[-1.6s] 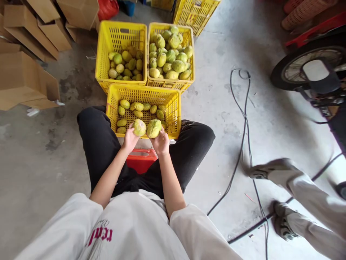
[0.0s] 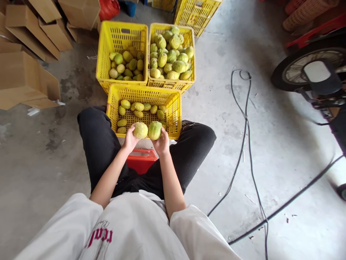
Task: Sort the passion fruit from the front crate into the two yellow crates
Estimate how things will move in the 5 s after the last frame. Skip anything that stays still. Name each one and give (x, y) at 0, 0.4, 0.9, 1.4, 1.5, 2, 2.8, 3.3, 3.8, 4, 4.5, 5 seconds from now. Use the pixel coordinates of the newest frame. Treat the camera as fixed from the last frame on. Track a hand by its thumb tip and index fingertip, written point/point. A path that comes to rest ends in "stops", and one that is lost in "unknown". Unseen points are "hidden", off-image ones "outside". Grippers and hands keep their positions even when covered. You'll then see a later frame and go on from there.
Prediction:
left hand: (137, 126)/(138, 124) (139, 127)/(136, 121) (143, 128)/(135, 122) (138, 126)/(136, 122) (139, 126)/(136, 122) (142, 128)/(139, 124) (142, 125)/(140, 123) (138, 125)/(137, 122) (140, 127)/(135, 124) (141, 127)/(134, 123) (146, 130)/(138, 125) (138, 127)/(135, 124)
right hand: (160, 127)/(158, 126) (160, 129)/(161, 127) (156, 129)/(156, 127) (153, 129)/(156, 127) (152, 130)/(156, 126) (159, 128)/(156, 126) (156, 128)/(158, 126) (155, 128)/(159, 126) (158, 130)/(159, 124) (156, 127)/(156, 125) (152, 130)/(157, 126) (157, 129)/(156, 124)

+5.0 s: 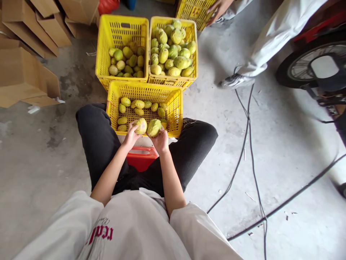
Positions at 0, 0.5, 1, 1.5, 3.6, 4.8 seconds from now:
yellow passion fruit: (141, 126) (140, 127) (140, 127) (141, 127) (139, 135) (147, 129)
yellow-green passion fruit: (154, 128) (155, 128) (155, 127) (156, 128) (162, 127) (162, 127)
left hand: (139, 124)/(135, 122) (143, 125)/(138, 122) (138, 123)/(138, 122) (146, 129)/(139, 122) (142, 128)/(137, 129) unknown
right hand: (158, 127)/(157, 122) (154, 127)/(158, 124) (157, 128)/(159, 123) (152, 129)/(160, 123) (143, 124)/(141, 123) (142, 130)/(142, 132)

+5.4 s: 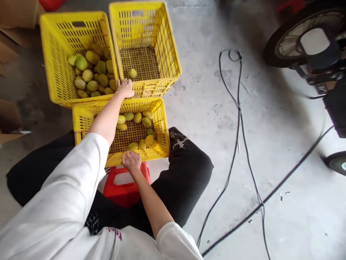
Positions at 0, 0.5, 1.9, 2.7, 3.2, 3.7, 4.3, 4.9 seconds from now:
yellow passion fruit: (133, 147) (133, 147) (134, 147) (101, 164) (107, 185) (108, 182) (113, 179) (113, 178)
yellow-green passion fruit: (150, 140) (150, 140) (144, 144) (127, 159) (130, 177) (131, 173) (134, 170) (132, 174)
deep yellow crate, nearly empty: (144, 52) (146, 63) (139, 73) stops
left hand: (135, 93)/(134, 86) (139, 97)/(136, 95) (139, 150)/(134, 143) (97, 165)/(102, 149) (102, 171)/(113, 167) (109, 178)/(111, 161) (110, 176)/(112, 162) (106, 173)/(111, 162)
right hand: (125, 154)/(126, 156) (140, 142)/(140, 139) (135, 152)/(139, 143) (130, 157)/(124, 150) (124, 188)/(124, 162) (131, 178)/(127, 164) (133, 176)/(132, 157) (130, 184)/(131, 164)

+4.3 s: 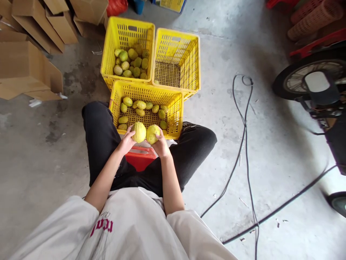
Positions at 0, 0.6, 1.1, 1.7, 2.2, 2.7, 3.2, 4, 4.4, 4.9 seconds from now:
left hand: (136, 130)/(136, 125) (133, 129)/(136, 125) (141, 133)/(141, 124) (140, 131)/(137, 124) (140, 131)/(138, 124) (143, 136)/(138, 127) (137, 131)/(136, 128) (130, 124)/(134, 126) (137, 128)/(136, 126) (133, 124)/(137, 129)
right hand: (154, 135)/(154, 125) (153, 137)/(152, 129) (150, 136)/(152, 126) (153, 134)/(151, 130) (149, 135)/(153, 128) (153, 137)/(152, 129) (150, 135)/(154, 129) (150, 135)/(150, 127) (147, 135)/(148, 127) (146, 133)/(145, 132)

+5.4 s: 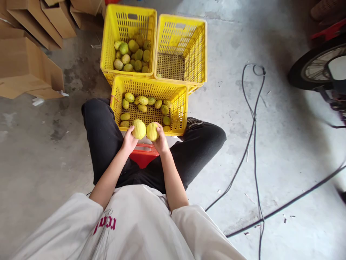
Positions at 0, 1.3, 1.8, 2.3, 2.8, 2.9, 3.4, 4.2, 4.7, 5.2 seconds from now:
left hand: (134, 124)/(136, 122) (141, 126)/(136, 124) (146, 130)/(137, 125) (139, 127)/(137, 124) (147, 132)/(140, 127) (146, 131)/(138, 126) (141, 128)/(137, 124) (136, 123)/(136, 125) (144, 128)/(139, 126) (131, 122)/(133, 124)

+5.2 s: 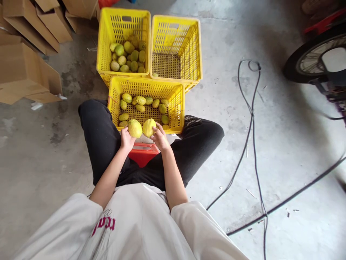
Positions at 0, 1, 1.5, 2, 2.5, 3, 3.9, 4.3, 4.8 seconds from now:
left hand: (129, 122)/(131, 124) (135, 126)/(133, 125) (139, 128)/(137, 125) (140, 127)/(139, 124) (138, 127)/(136, 121) (141, 129)/(134, 122) stops

